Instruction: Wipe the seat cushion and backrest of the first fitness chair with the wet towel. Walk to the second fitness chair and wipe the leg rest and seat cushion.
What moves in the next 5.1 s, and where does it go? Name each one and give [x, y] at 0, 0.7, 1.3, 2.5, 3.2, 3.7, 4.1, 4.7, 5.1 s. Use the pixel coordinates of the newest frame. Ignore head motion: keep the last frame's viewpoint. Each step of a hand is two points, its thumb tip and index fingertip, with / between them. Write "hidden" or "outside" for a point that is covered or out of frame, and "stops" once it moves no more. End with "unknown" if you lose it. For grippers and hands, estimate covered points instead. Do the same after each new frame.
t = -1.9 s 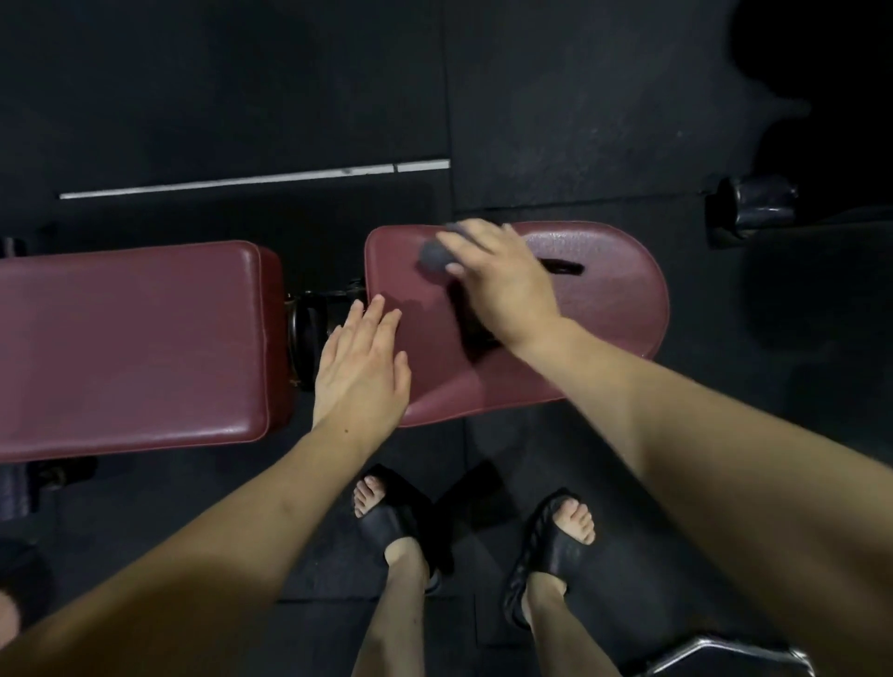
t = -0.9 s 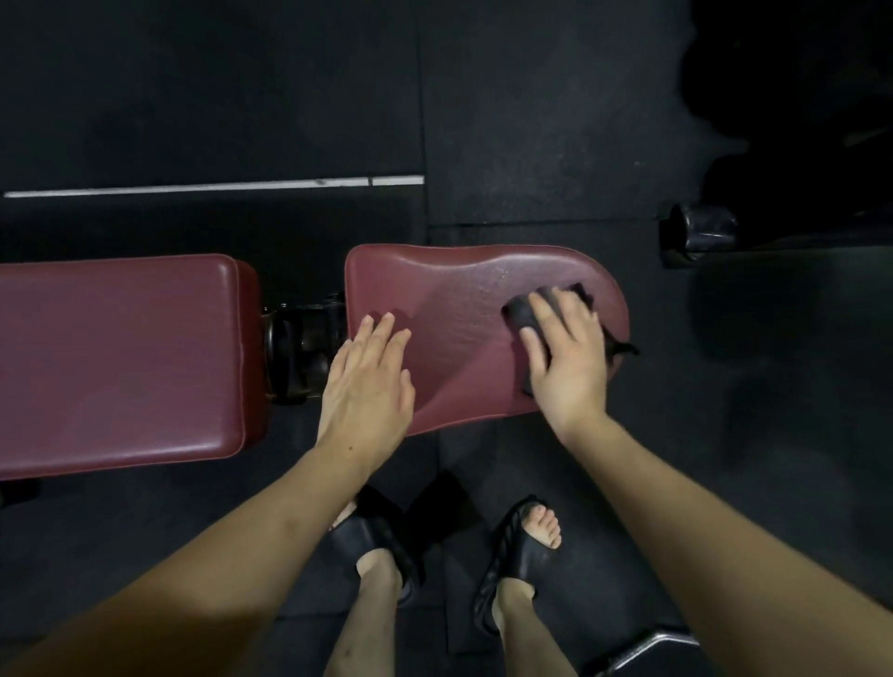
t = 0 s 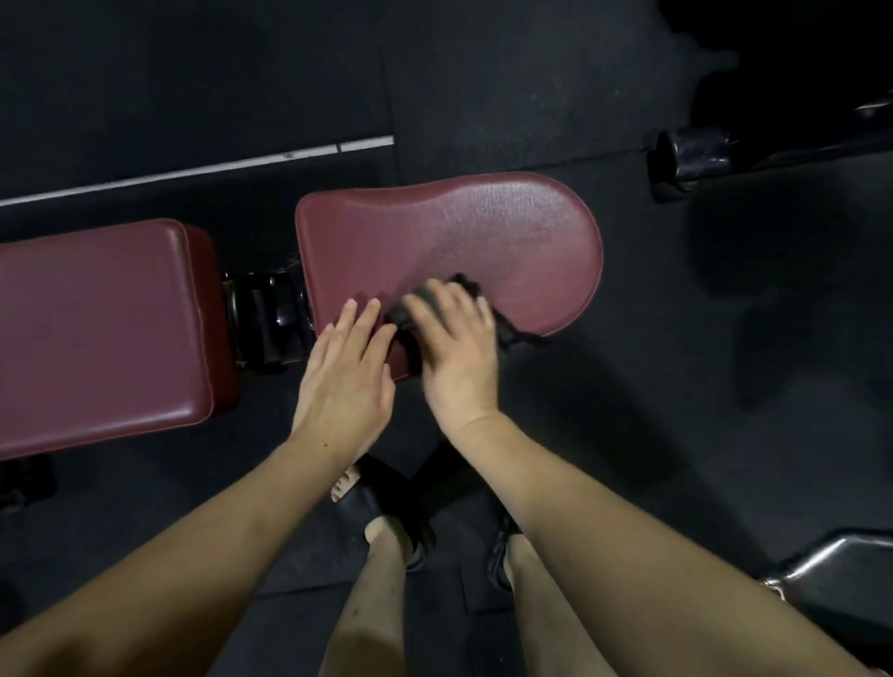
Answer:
dark gray towel: [433, 311] [382, 337] [331, 354] [400, 212] [501, 256] [402, 349] hidden hidden hidden
left hand: [383, 368]/[381, 323] [314, 395]/[304, 350] [272, 426]/[259, 382] [311, 336]/[307, 292] [329, 351]/[325, 307] [301, 385]/[281, 324] unknown
right hand: [435, 336]/[418, 294] [404, 379]/[365, 329] [321, 381]/[296, 353] [403, 206]/[398, 187] [507, 263]/[516, 231] [419, 351]/[397, 321] unknown

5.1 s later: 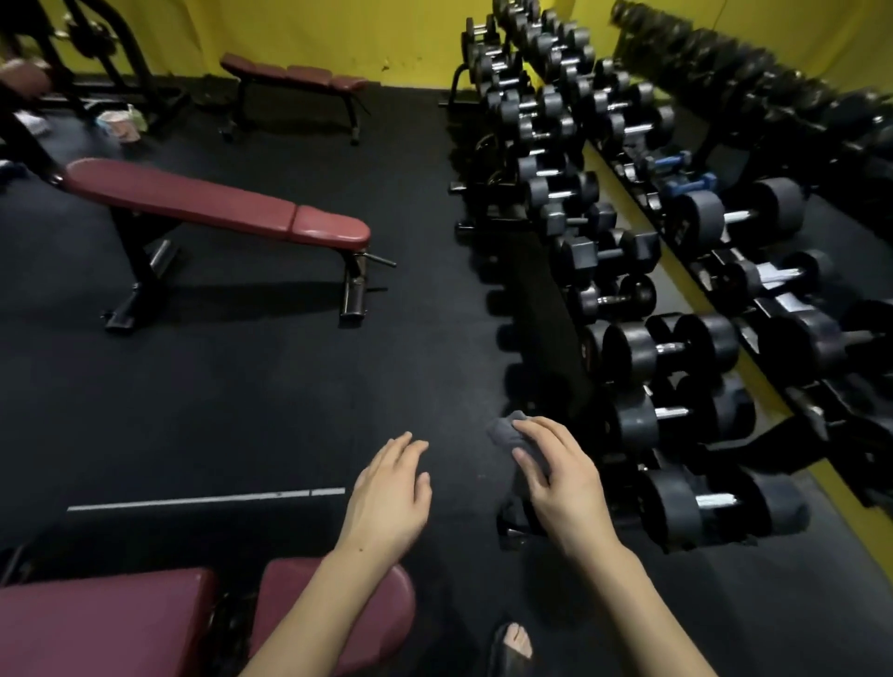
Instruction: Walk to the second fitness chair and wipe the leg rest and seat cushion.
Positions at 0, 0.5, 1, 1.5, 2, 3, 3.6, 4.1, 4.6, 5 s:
dark gray towel: [513, 447] [569, 353] [480, 275] [319, 178] [172, 129] outside outside outside outside outside
left hand: [421, 469]/[421, 435] [491, 382]/[483, 359] [425, 299]/[418, 284] [278, 215]/[270, 205] [151, 166]/[137, 162] outside outside outside outside outside
right hand: [517, 452]/[515, 426] [571, 354]/[564, 333] [480, 273]/[476, 255] [317, 176]/[308, 160] [172, 128]/[160, 118] outside outside outside outside outside

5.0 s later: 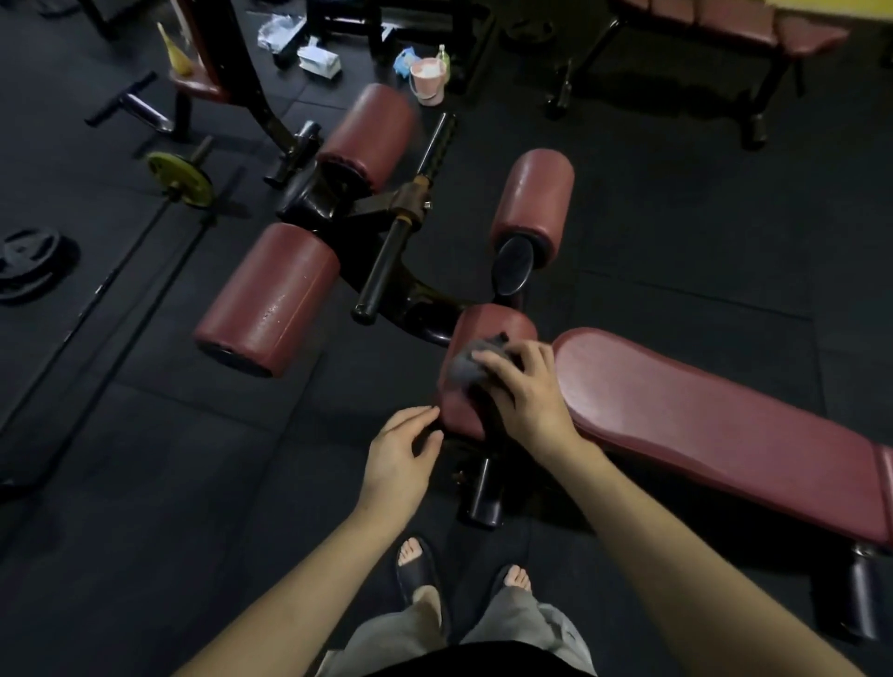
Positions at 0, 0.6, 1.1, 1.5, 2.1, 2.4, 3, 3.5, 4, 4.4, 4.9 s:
dark gray towel: [477, 364] [478, 382] [487, 400] [479, 384] [483, 403] [509, 313] [508, 316] [503, 324] [501, 351] [473, 412] [468, 375]
left hand: [436, 431]/[437, 408] [436, 439]/[439, 413] [447, 425]/[438, 404] [445, 422]/[437, 404] [440, 421]/[431, 404] [435, 417]/[428, 401] [436, 417]/[432, 401] [445, 463]/[446, 403] [441, 477]/[454, 411] [435, 477]/[445, 415] [425, 469]/[430, 410]
right hand: [489, 376]/[484, 349] [493, 393]/[485, 369] [503, 412]/[495, 386] [495, 393]/[487, 371] [499, 418]/[493, 391] [520, 310]/[516, 292] [517, 312]/[516, 294] [516, 324]/[514, 306] [518, 359]/[514, 338] [492, 426]/[484, 400] [485, 382]/[480, 362]

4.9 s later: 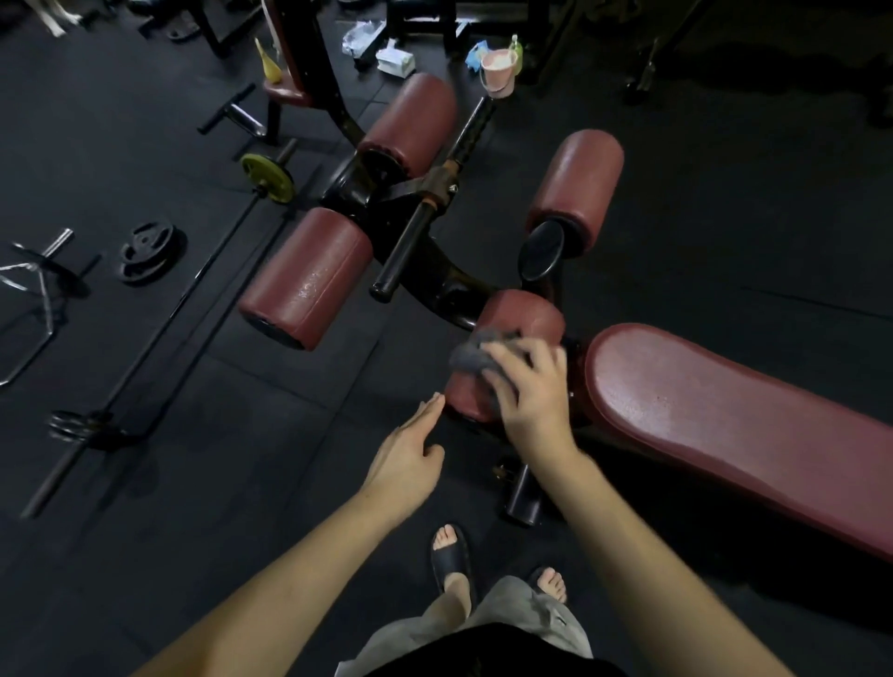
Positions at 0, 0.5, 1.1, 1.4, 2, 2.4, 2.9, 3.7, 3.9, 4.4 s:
dark gray towel: [479, 356] [518, 309] [519, 322] [493, 360] [516, 331] [495, 389] [508, 390] [527, 308] [525, 307] [498, 395]
left hand: [430, 444]/[441, 389] [437, 463]/[451, 395] [441, 463]/[458, 393] [425, 450]/[442, 386] [438, 460]/[452, 389] [442, 464]/[462, 398] [443, 470]/[463, 396] [434, 468]/[458, 397] [437, 469]/[458, 398] [422, 463]/[452, 401]
right hand: [495, 364]/[492, 344] [530, 319]/[531, 298] [528, 331]/[528, 308] [505, 365]/[505, 344] [527, 336]/[529, 317] [504, 404]/[505, 378] [518, 402]/[521, 375] [541, 311]/[540, 294] [537, 316]/[540, 296] [503, 422]/[508, 394]

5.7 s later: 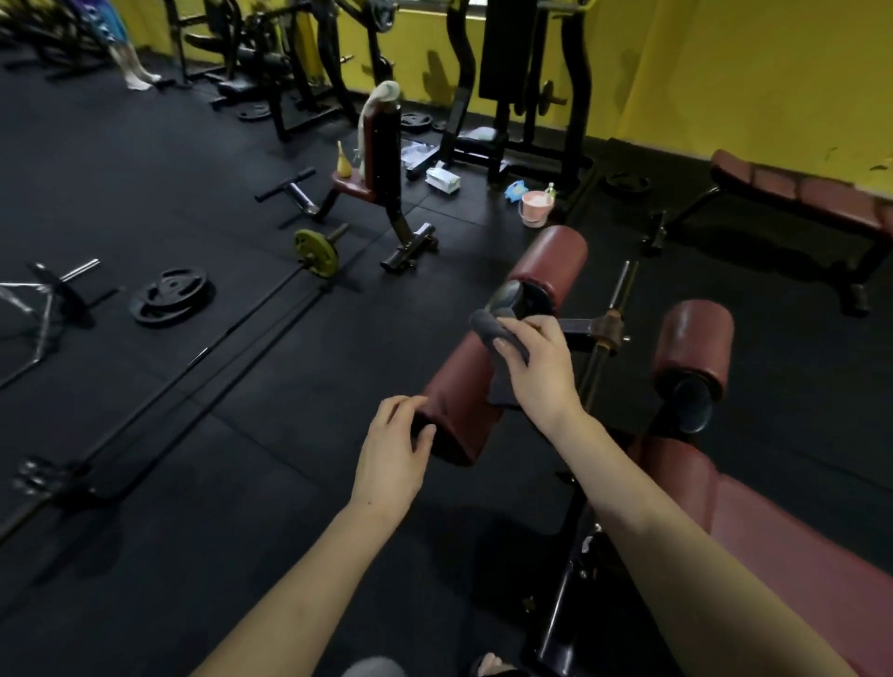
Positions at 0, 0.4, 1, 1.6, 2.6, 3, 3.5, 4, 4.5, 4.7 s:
dark gray towel: [495, 338] [472, 338] [485, 330] [481, 339] [493, 351] [489, 361] [498, 335] [476, 346] [466, 363] [471, 346]
left hand: [430, 426]/[425, 400] [433, 417]/[425, 395] [424, 416]/[417, 406] [415, 415]/[415, 406] [419, 419]/[427, 400] [431, 420]/[430, 401] [415, 416]/[417, 401] stops
right hand: [502, 344]/[505, 326] [472, 339]/[478, 322] [489, 328]/[493, 319] [487, 340]/[491, 329] [497, 358]/[503, 336] [491, 376]/[496, 356] [499, 347]/[508, 328] [474, 348]/[491, 320] [462, 368]/[475, 343] [467, 349]/[482, 328]

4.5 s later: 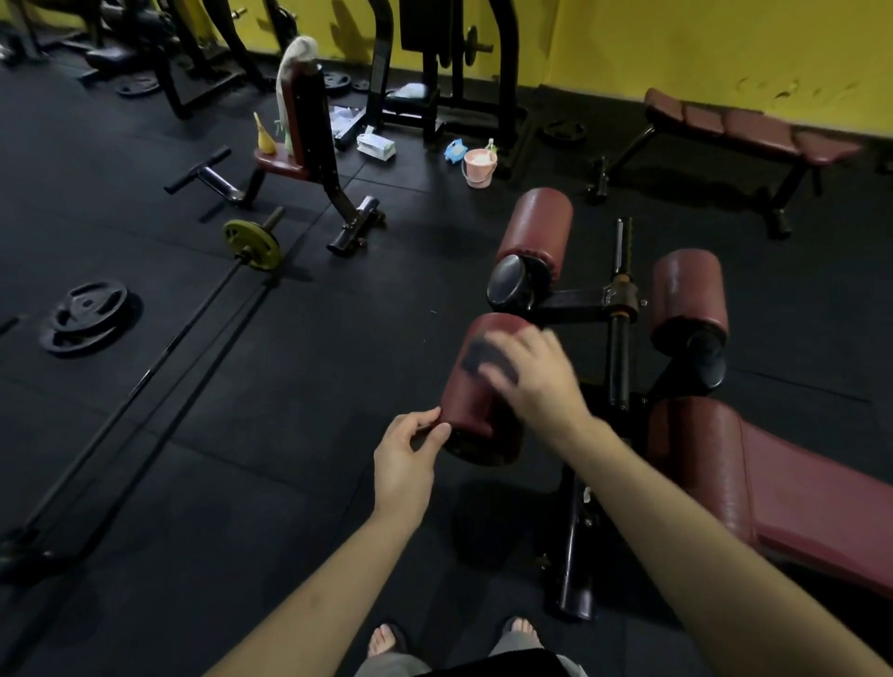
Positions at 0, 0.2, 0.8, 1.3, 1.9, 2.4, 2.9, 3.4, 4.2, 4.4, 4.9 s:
dark gray towel: [488, 357] [488, 337] [499, 384] [498, 384] [481, 417] [491, 396] [504, 359] [508, 322] [485, 406] [511, 316] [492, 358]
left hand: [443, 424]/[443, 411] [440, 425]/[438, 411] [450, 453]/[453, 414] [442, 474]/[455, 419] [437, 468]/[440, 412] [442, 470]/[439, 413] [438, 474]/[440, 417] [437, 478]/[440, 416] [443, 479]/[449, 412] [436, 475]/[440, 409] [436, 473]/[441, 415]
right hand: [486, 363]/[494, 333] [486, 341]/[497, 315] [499, 391]/[514, 364] [500, 388]/[510, 362] [484, 423]/[493, 394] [494, 402]/[505, 375] [505, 361]/[517, 340] [508, 324]/[517, 309] [490, 410]/[500, 385] [510, 313]/[520, 300] [494, 358]/[502, 337]

